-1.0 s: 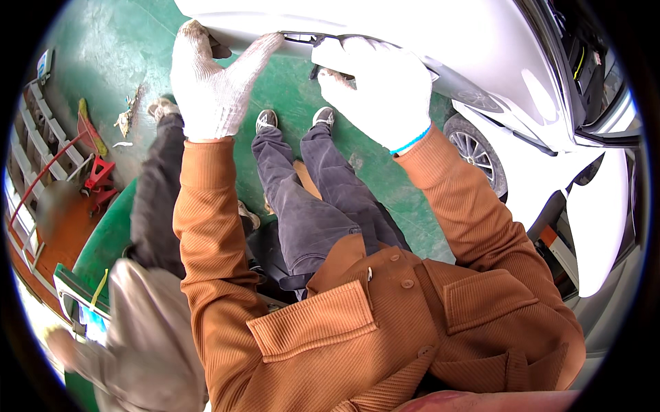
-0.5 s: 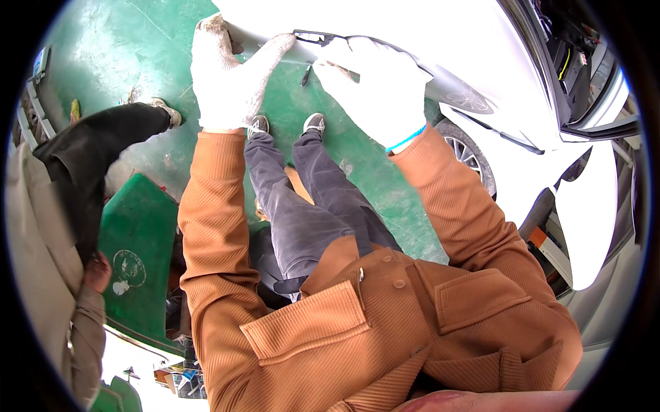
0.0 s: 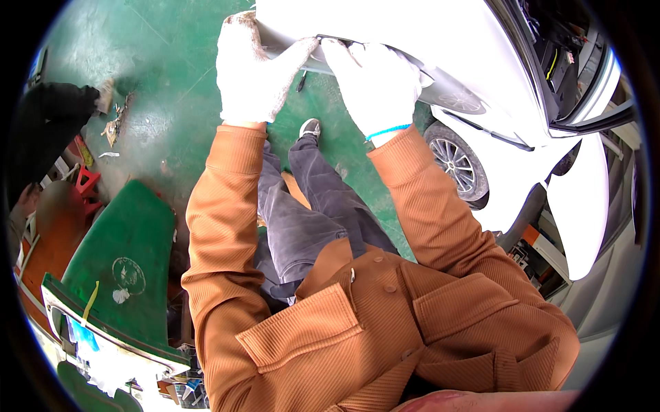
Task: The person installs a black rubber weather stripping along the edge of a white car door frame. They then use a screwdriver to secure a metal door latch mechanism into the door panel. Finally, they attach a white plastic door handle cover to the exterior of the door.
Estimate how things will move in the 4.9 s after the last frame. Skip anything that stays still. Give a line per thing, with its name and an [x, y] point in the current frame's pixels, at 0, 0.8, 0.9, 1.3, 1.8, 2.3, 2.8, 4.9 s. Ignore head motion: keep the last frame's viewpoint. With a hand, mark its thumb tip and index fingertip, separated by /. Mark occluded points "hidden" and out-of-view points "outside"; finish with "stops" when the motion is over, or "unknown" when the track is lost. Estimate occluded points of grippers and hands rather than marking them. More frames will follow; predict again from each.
white plastic door handle: [356, 58] [373, 59] [373, 59] [370, 60] [364, 63] [351, 63] [376, 76] [351, 83]
left hand: [316, 41]/[266, 22] [321, 43]/[280, 19] [320, 43]/[281, 19] [320, 45]/[280, 24] [310, 44]/[267, 24] [289, 47]/[256, 29] [289, 63]/[277, 43] [244, 48]/[227, 39]
right hand: [350, 66]/[336, 43] [344, 52]/[357, 60] [344, 52]/[358, 61] [338, 50]/[358, 69] [342, 81]/[349, 62] [327, 75]/[337, 56] [330, 67]/[355, 67] [308, 70]/[337, 61]

